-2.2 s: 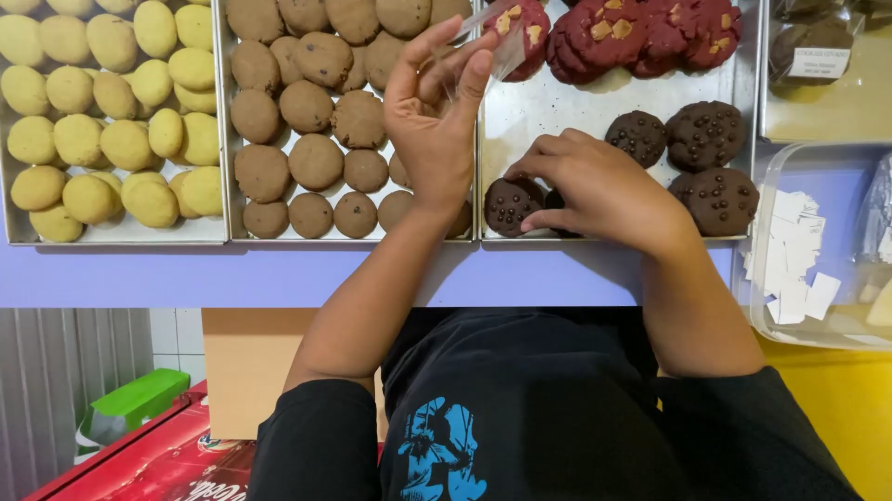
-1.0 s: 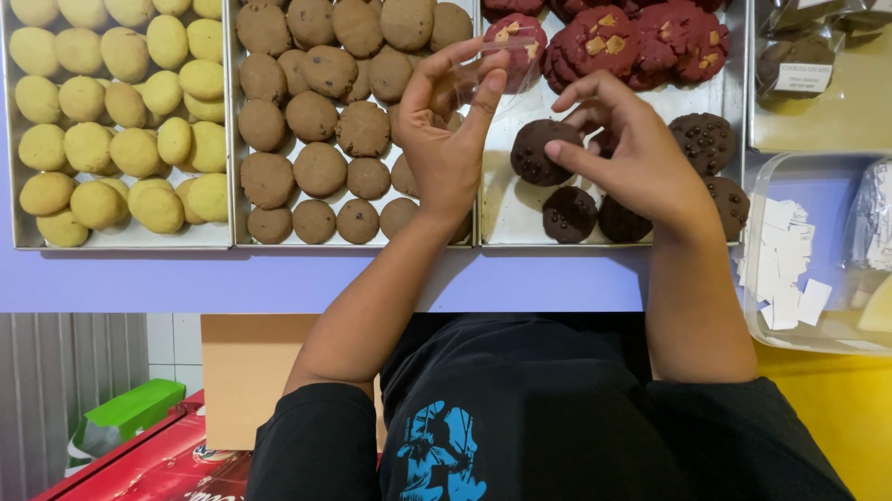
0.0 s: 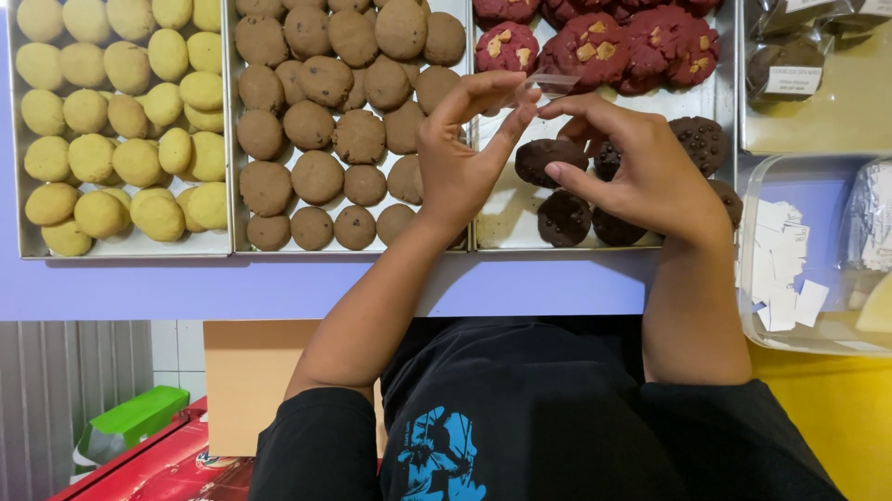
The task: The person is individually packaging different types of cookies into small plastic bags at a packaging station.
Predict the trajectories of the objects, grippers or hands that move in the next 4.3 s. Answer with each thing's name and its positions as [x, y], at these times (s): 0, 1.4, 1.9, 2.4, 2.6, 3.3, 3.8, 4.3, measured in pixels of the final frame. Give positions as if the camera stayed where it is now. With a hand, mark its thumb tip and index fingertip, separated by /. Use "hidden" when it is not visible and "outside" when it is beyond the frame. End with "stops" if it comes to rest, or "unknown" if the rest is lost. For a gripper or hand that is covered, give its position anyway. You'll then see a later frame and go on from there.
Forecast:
dark chocolate chip cookie: [549, 161] [542, 120] [533, 126] [537, 135] [549, 140] [565, 126] [574, 112] [581, 97]
small clear plastic bag: [537, 90] [518, 106] [519, 105] [518, 94] [520, 93] [546, 95] [558, 95] [554, 86]
left hand: [533, 107]/[523, 83] [488, 119]/[529, 89] [500, 101]/[530, 86] [493, 91]/[518, 68] [494, 95]/[518, 67] [515, 115]/[549, 87] [529, 136]/[557, 74] [532, 121]/[556, 68]
right hand: [550, 171]/[543, 112] [535, 120]/[539, 101] [526, 131]/[532, 113] [530, 142]/[534, 118] [553, 137]/[556, 98] [585, 98]/[599, 70] [597, 89]/[613, 65] [607, 81]/[625, 60]

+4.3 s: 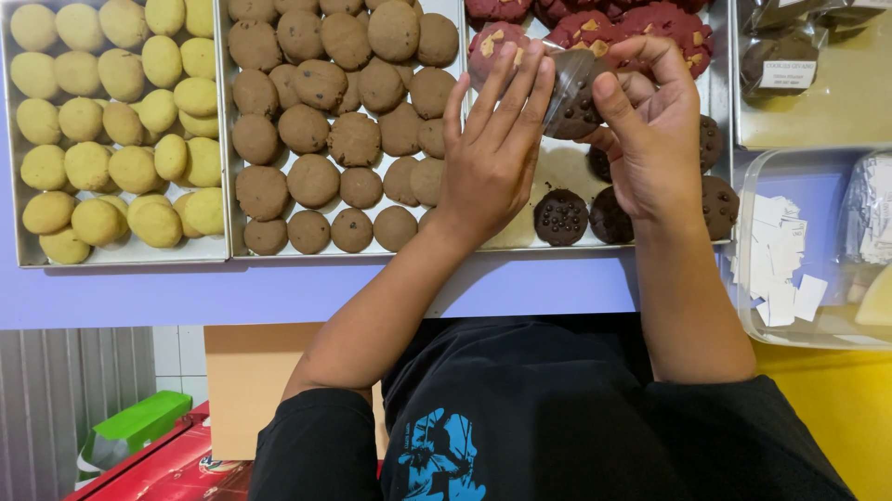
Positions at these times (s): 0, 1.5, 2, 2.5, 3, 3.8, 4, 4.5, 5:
dark chocolate chip cookie: [576, 95] [566, 92] [568, 90] [561, 96] [543, 95] [514, 94] [515, 94] [524, 98] [528, 108]
small clear plastic bag: [548, 84] [513, 86] [508, 82] [505, 85] [505, 84] [508, 85] [509, 86] [537, 92] [537, 96]
left hand: [527, 119]/[550, 66] [554, 128]/[560, 67] [554, 134]/[563, 70] [548, 134]/[559, 73] [547, 135]/[564, 76] [558, 142]/[575, 81] [558, 142]/[577, 85] [526, 149]/[479, 78] [505, 94]/[479, 38]
right hand: [601, 78]/[618, 57] [558, 116]/[563, 67] [559, 120]/[562, 76] [554, 127]/[549, 91] [549, 130]/[532, 75] [550, 122]/[540, 75] [544, 127]/[536, 78] [553, 119]/[556, 65] [559, 120]/[567, 68]

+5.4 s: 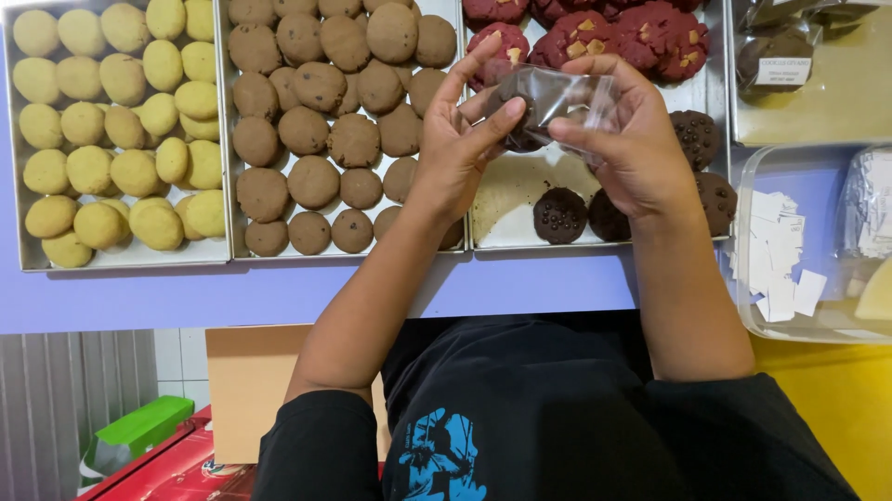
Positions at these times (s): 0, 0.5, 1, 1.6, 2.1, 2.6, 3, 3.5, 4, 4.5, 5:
dark chocolate chip cookie: [527, 110] [501, 88] [502, 90] [496, 87] [499, 90] [489, 86] [488, 83] [500, 86] [503, 91] [511, 79] [510, 72]
small clear plastic bag: [549, 106] [506, 78] [516, 76] [510, 72] [514, 77] [503, 75] [504, 73] [516, 72] [518, 77] [527, 64] [526, 55]
white printed paper label: hidden hidden hidden hidden [825, 177] [613, 18] [585, 21] [599, 32] [609, 15] [612, 11] [599, 8]
left hand: [520, 106]/[495, 43] [485, 82]/[486, 54] [494, 83]/[486, 41] [481, 79]/[479, 40] [486, 87]/[484, 58] [473, 79]/[476, 49] [477, 77]/[475, 44] [484, 81]/[474, 57] [489, 83]/[488, 64] [494, 99]/[489, 59] [493, 95]/[486, 58]
right hand: [550, 132]/[572, 75] [688, 178]/[675, 140] [760, 207]/[761, 198] [753, 216]/[767, 220] [839, 151]/[855, 163] [591, 36]/[639, 45] [583, 34]/[583, 4] [598, 32]/outside [611, 26]/outside [598, 34]/outside [616, 14]/[613, 0]

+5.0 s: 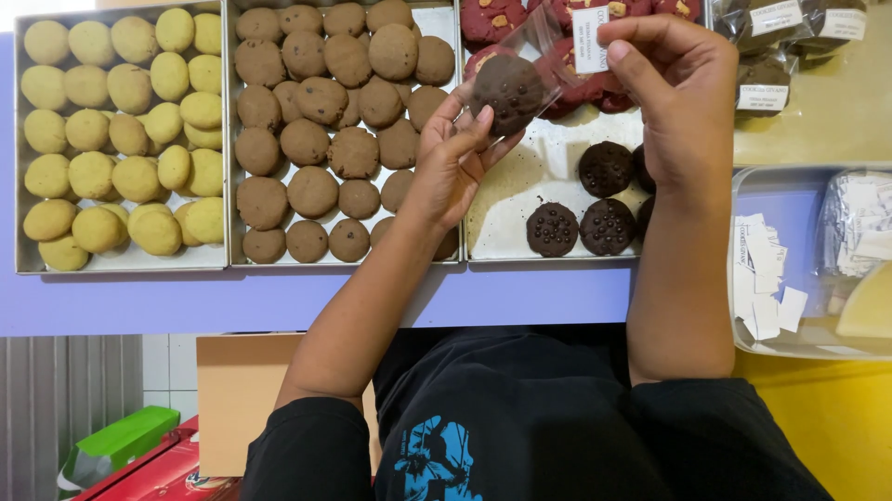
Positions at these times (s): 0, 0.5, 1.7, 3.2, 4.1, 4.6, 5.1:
small clear plastic bag: [523, 79] [530, 89] [530, 96] [532, 88] [534, 92] [514, 86] [510, 84]
white printed paper label: [591, 39] [563, 71] [534, 99] [506, 101] [495, 108] [474, 106] [490, 124]
left hand: [491, 115]/[485, 80] [497, 121]/[490, 86] [500, 121]/[500, 79] [503, 123]/[491, 77] [499, 115]/[506, 91] [492, 114]/[479, 80] [503, 123]/[479, 94]
right hand: [606, 45]/[604, 32] [582, 72]/[576, 57] [575, 87]/[561, 77] [563, 104]/[530, 104] [568, 113]/[512, 112] [588, 48]/[582, 86] [566, 109]/[563, 59]

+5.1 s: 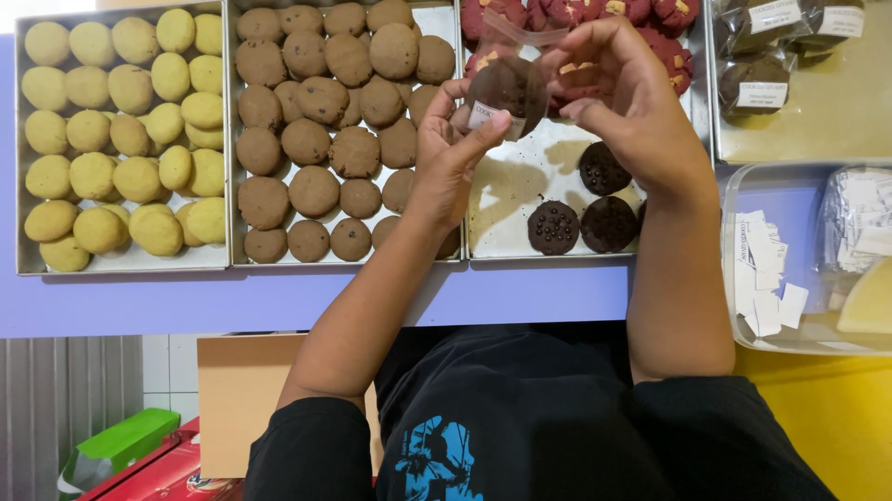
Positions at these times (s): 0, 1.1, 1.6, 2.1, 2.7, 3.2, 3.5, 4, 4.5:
dark chocolate chip cookie: [509, 97] [526, 109] [521, 108] [520, 100] [507, 96] [502, 90] stops
small clear plastic bag: [511, 81] [526, 105] [521, 100] [520, 96] [507, 94] [502, 90] stops
left hand: [505, 120]/[481, 91] [491, 103]/[501, 96] [486, 100]/[492, 96] [479, 104]/[485, 101] [472, 104]/[477, 98] [468, 105]/[471, 116] [471, 116]/[468, 125] [488, 103]/[472, 119] [476, 98]/[464, 121]
right hand: [568, 106]/[564, 55] [550, 83]/[564, 83] [545, 87]/[560, 85] [548, 71]/[561, 76] [534, 74]/[541, 81] [540, 70]/[541, 94] [534, 75]/[543, 111] [529, 78]/[553, 111] [527, 79]/[545, 114]

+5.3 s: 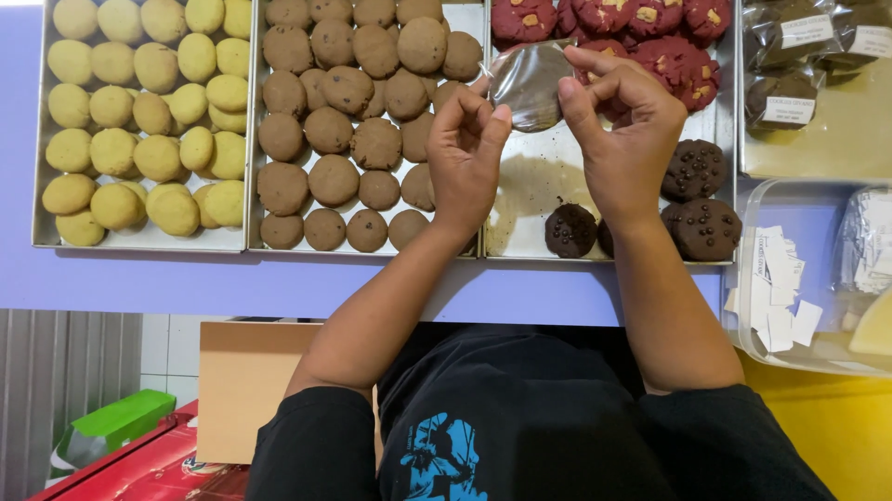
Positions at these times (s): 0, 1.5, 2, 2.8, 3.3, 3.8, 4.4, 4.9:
dark chocolate chip cookie: [534, 86] [558, 96] [567, 110] hidden hidden hidden hidden hidden
small clear plastic bag: [531, 86] [558, 96] [568, 106] hidden hidden hidden hidden hidden
small clear plastic bag: hidden hidden hidden hidden hidden hidden outside [808, 252]
left hand: [504, 109]/[489, 136] [534, 111]/[527, 94] [537, 106]/[549, 121] [538, 105]/[559, 128] [539, 110]/[560, 131] [545, 113]/[560, 135] [557, 123]/[560, 141] [568, 175]/[591, 97]
right hand: [566, 77]/[574, 113] [542, 114]/[558, 83] [569, 103]/[594, 97] unknown

